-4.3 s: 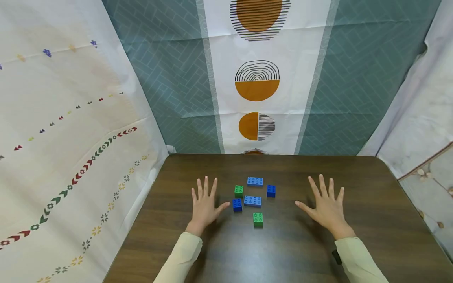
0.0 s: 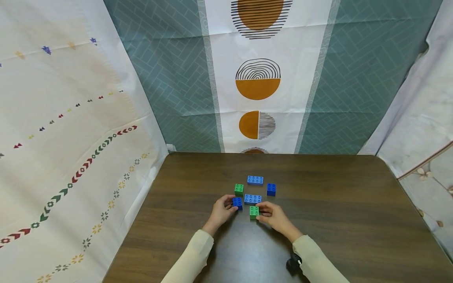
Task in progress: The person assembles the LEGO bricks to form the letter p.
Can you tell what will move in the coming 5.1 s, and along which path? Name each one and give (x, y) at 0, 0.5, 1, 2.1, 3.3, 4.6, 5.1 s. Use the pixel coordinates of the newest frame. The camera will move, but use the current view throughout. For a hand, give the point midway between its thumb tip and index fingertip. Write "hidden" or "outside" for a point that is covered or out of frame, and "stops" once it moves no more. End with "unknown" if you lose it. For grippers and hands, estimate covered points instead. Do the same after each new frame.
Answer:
dark blue square brick: (237, 204) (238, 203) (239, 201) (250, 206) (253, 207) stops
left hand: (235, 203) (235, 204) (235, 201) (247, 206) (251, 207) stops
right hand: (254, 212) (253, 212) (254, 211) (254, 212) (255, 212) (258, 210) (259, 201)

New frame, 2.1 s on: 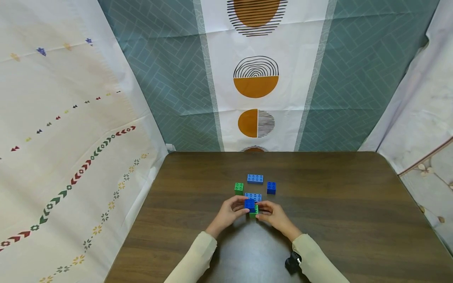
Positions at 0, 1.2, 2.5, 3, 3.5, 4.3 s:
right hand: (254, 211) (255, 210) (257, 208) (259, 199) stops

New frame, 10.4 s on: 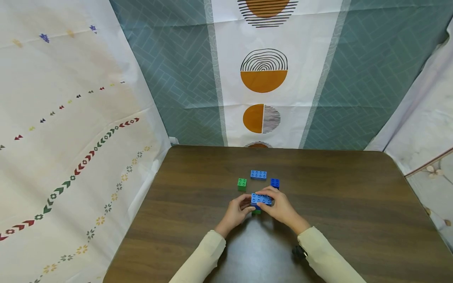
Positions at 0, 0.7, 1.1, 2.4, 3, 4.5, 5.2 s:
green square brick: (242, 184) (242, 184) (242, 184) (242, 184) (242, 184) (244, 181) (249, 177)
right hand: (253, 200) (254, 200) (256, 195) (245, 179) (241, 182) (242, 180) (246, 176)

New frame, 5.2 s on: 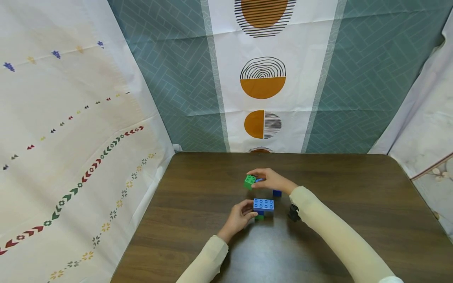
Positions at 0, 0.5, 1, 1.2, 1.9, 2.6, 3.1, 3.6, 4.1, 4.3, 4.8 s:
green square brick: (250, 182) (255, 184) (261, 192) (261, 195) (259, 199) stops
right hand: (248, 180) (253, 183) (258, 190) (258, 193) (257, 198) stops

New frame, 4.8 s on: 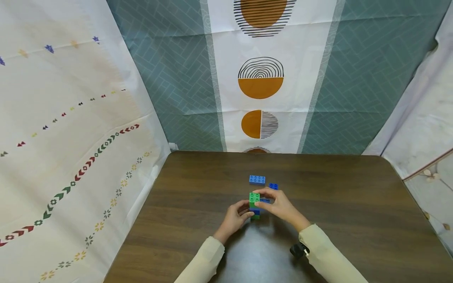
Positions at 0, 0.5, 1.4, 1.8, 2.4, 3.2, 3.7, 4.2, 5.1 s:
dark blue square brick: (273, 186) (273, 186) (273, 186) (273, 186) (273, 186) (274, 189) (272, 186) (272, 188) (272, 199)
right hand: (252, 198) (252, 199) (263, 184) (271, 178) (274, 185) (273, 187) (273, 184) (272, 185) (272, 195)

